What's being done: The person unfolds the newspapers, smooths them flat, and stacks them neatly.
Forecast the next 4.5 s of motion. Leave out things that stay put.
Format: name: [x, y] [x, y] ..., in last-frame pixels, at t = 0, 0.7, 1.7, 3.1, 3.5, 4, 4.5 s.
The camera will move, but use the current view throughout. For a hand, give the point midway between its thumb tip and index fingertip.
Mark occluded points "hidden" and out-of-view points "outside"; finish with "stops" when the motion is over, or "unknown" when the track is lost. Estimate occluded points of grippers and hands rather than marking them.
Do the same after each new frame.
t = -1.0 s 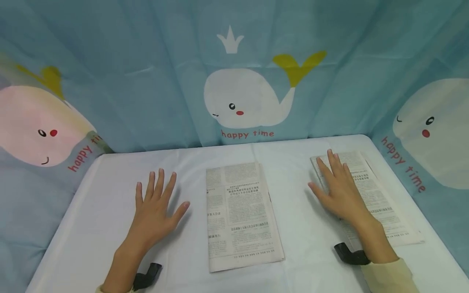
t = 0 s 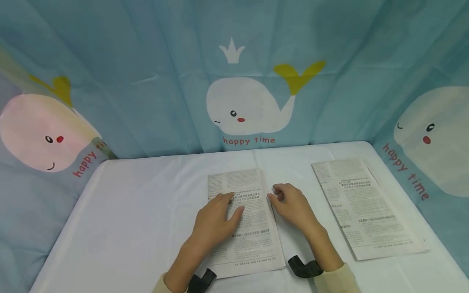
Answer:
printed newspaper: [245, 221] [243, 223] [240, 219] [241, 221] [223, 223] [218, 227] [219, 229]
left hand: [235, 202] [254, 212] [256, 216] [222, 214] [173, 216] [150, 232] [152, 224]
right hand: [267, 193] [264, 200] [254, 203] [263, 202] [265, 212] [273, 215] [275, 206]

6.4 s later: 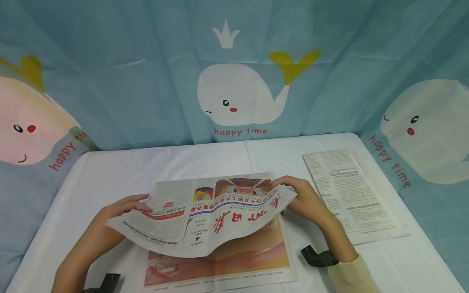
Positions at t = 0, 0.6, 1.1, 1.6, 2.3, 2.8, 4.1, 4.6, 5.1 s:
printed newspaper: [214, 226] [213, 229] [213, 216] [214, 215] [221, 219] [226, 219] [224, 217] stops
left hand: [143, 219] [139, 220] [131, 212] [135, 210] [151, 208] [156, 212] [155, 212] [157, 219] [154, 221]
right hand: [269, 193] [270, 198] [273, 197] [276, 192] [277, 186] [281, 183] [277, 186] [275, 184] [245, 196]

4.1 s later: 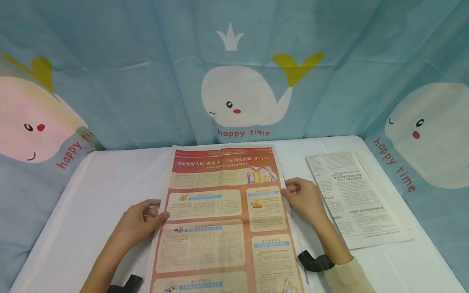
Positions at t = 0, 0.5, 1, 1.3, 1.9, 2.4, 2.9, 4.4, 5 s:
left hand: [158, 211] [160, 218] [157, 220] [156, 224] [159, 233] [162, 227] [165, 229] [164, 229] [161, 224]
right hand: [280, 188] [278, 186] [247, 197] [214, 205] [161, 230] [160, 228] [156, 236] [174, 224] [178, 217]

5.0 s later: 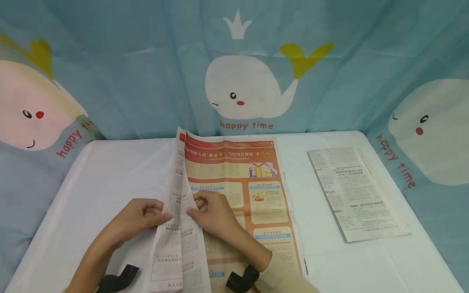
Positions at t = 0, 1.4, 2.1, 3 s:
printed newspaper: [231, 210] [218, 213] [220, 214] [212, 216]
left hand: [164, 216] [149, 218] [113, 226] [58, 238]
right hand: [181, 209] [253, 194] [295, 184] [329, 185]

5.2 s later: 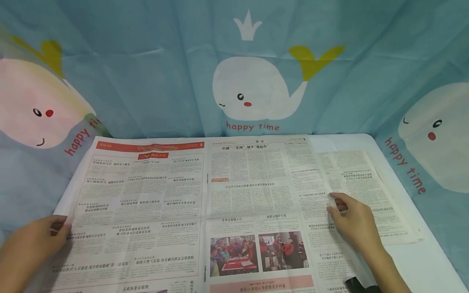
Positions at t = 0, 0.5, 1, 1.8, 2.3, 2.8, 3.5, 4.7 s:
printed newspaper: [366, 194] [366, 194] [366, 194] [366, 194] [366, 194] [366, 194] [353, 199] [279, 225]
left hand: [52, 232] [52, 227] [72, 215] [144, 190] [182, 178] [201, 185] [210, 190] [243, 215]
right hand: [327, 204] [329, 206] [328, 201] [328, 178] [330, 180] [334, 185] [324, 186] [242, 223]

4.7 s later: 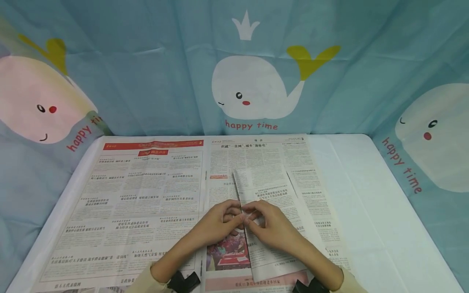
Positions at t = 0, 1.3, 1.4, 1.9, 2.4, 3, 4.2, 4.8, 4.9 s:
printed newspaper: [273, 220] [253, 208] [254, 209] [251, 213] [245, 220] [248, 223] [246, 223] [238, 230] [238, 230]
left hand: [240, 212] [216, 197] [216, 196] [227, 203] [244, 213] [245, 214] [213, 212] [183, 220] [180, 220]
right hand: [238, 219] [276, 184] [276, 186] [264, 196] [247, 206] [242, 211] [263, 208] [285, 216] [290, 217]

